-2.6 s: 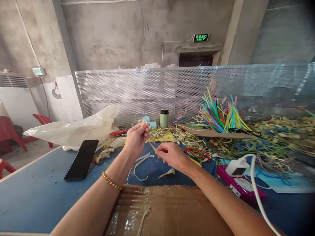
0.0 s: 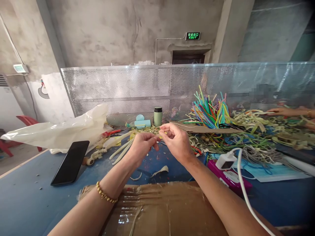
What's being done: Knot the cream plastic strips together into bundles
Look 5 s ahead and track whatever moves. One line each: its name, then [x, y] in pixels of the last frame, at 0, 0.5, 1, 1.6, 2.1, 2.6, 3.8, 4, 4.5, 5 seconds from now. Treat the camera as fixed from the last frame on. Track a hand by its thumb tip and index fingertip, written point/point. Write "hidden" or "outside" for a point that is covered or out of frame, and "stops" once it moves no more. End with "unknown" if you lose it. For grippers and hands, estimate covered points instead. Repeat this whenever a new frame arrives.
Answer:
bundle of cream plastic strips: [157, 136] [136, 131] [115, 116] [133, 134] [136, 140] [139, 143] stops
loose cream plastic strips: [136, 176] [136, 176] [124, 165] [136, 150] hidden hidden hidden hidden hidden hidden
left hand: [161, 137]/[162, 143] [144, 127]/[143, 130] [119, 113]/[122, 114] [134, 122]/[133, 124] [141, 123]/[141, 125] [147, 129]/[146, 132] [144, 128]/[144, 130] stops
right hand: [162, 132]/[161, 129] [152, 146]/[150, 149] [126, 165]/[125, 170] [135, 132]/[138, 135] [133, 130]/[141, 135] [137, 130]/[145, 135] [140, 135]/[143, 138] [140, 134]/[144, 136] [137, 135]/[140, 139] [137, 136]/[138, 139]

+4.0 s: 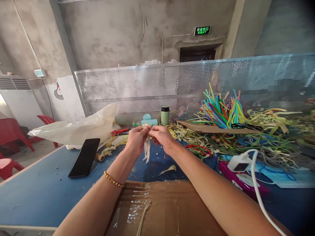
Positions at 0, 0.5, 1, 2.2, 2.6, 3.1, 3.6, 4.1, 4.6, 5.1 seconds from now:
bundle of cream plastic strips: [147, 142] [147, 143] [146, 143] [140, 141] [141, 141] [139, 141] [141, 152] [143, 147] [141, 146] [135, 135]
left hand: [153, 126]/[152, 129] [152, 125]/[151, 130] [152, 125]/[152, 128] [141, 119]/[142, 122] [139, 119]/[141, 121] [140, 125]/[140, 127] [158, 133]/[158, 133] [154, 130]/[153, 127] [155, 130]/[154, 134] [136, 119]/[136, 118]
right hand: [148, 133]/[152, 135] [144, 134]/[148, 138] [145, 135]/[146, 138] [140, 140]/[139, 140] [140, 143]/[139, 147] [141, 152]/[143, 155] [146, 127]/[146, 133] [150, 124]/[153, 128] [154, 118]/[154, 122] [138, 138]/[142, 147]

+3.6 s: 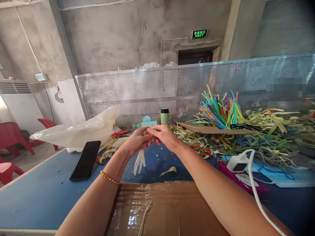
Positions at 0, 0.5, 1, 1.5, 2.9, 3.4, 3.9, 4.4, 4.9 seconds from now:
bundle of cream plastic strips: [141, 154] [143, 148] [141, 148] [135, 137] [140, 141] [141, 150] [139, 150] [137, 151] [136, 150]
left hand: [158, 135]/[157, 135] [154, 132]/[153, 129] [154, 132]/[154, 136] [136, 122]/[136, 121] [144, 123]/[146, 125] [154, 130]/[151, 137] [153, 132]/[151, 135] [151, 136]/[148, 141] [151, 137]/[150, 142]
right hand: [146, 130]/[146, 135] [150, 126]/[152, 130] [154, 120]/[154, 124] [137, 140]/[142, 149] [149, 125]/[148, 129] [149, 124]/[152, 131] [156, 122]/[156, 125] [150, 135]/[148, 139] [153, 135]/[154, 139]

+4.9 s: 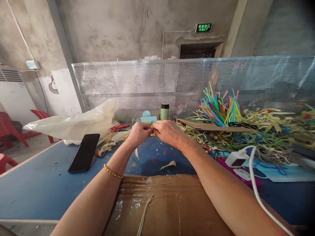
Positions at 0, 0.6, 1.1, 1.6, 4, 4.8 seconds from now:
bundle of cream plastic strips: [138, 144] [140, 142] [141, 147] [142, 146] [147, 152] [152, 142]
yellow-handled scissors: [188, 152] [188, 152] [190, 152] [187, 141] [185, 130] [190, 143]
tangle of green string: hidden hidden hidden hidden [161, 143] [163, 130]
left hand: [153, 131]/[152, 136] [153, 127]/[153, 129] [157, 129]/[155, 131] [158, 129]/[156, 131] [160, 138]/[159, 139] [161, 129]/[160, 131]
right hand: [155, 129]/[156, 134] [190, 136]/[188, 139] [187, 151]/[185, 146] [182, 139]/[180, 136] [181, 133]/[182, 130] [170, 114]/[166, 124]

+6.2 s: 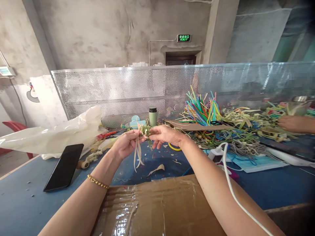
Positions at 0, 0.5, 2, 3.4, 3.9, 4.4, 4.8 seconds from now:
bundle of cream plastic strips: [138, 147] [130, 147] [133, 147] [136, 152] [128, 142] [135, 144] [121, 137]
tangle of green string: [146, 132] [159, 135] [149, 135] [153, 148] [137, 132] [143, 135] [131, 129]
left hand: [140, 133]/[142, 132] [134, 133]/[135, 133] [139, 133]/[139, 134] [146, 135]/[146, 138] [129, 128]/[129, 127] [138, 129]/[137, 128] [119, 124]/[119, 121]
right hand: [147, 139]/[147, 139] [160, 119]/[162, 124] [156, 131]/[155, 130] [145, 130]/[147, 134] [155, 128]/[155, 124] [139, 143]/[141, 144] [163, 137]/[165, 138]

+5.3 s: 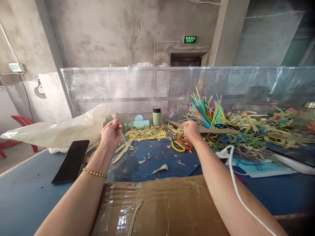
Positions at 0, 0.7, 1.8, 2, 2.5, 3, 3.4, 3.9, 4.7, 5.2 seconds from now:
bundle of cream plastic strips: [121, 135] [129, 133] [127, 133] [128, 132] [126, 131] [131, 134] [136, 143] [132, 150] [135, 142] [133, 145]
tangle of green string: [126, 129] [140, 132] [133, 136] [134, 138] [134, 137] [135, 138] [142, 142] [144, 141] [148, 152] [148, 152]
left hand: [117, 121]/[118, 120] [127, 116]/[126, 116] [129, 120]/[130, 121] [131, 119]/[131, 121] [128, 120]/[128, 121] [136, 122]/[134, 125] [144, 130]/[143, 133] [147, 135]/[145, 137] [148, 128]/[147, 131] [144, 129]/[143, 132]

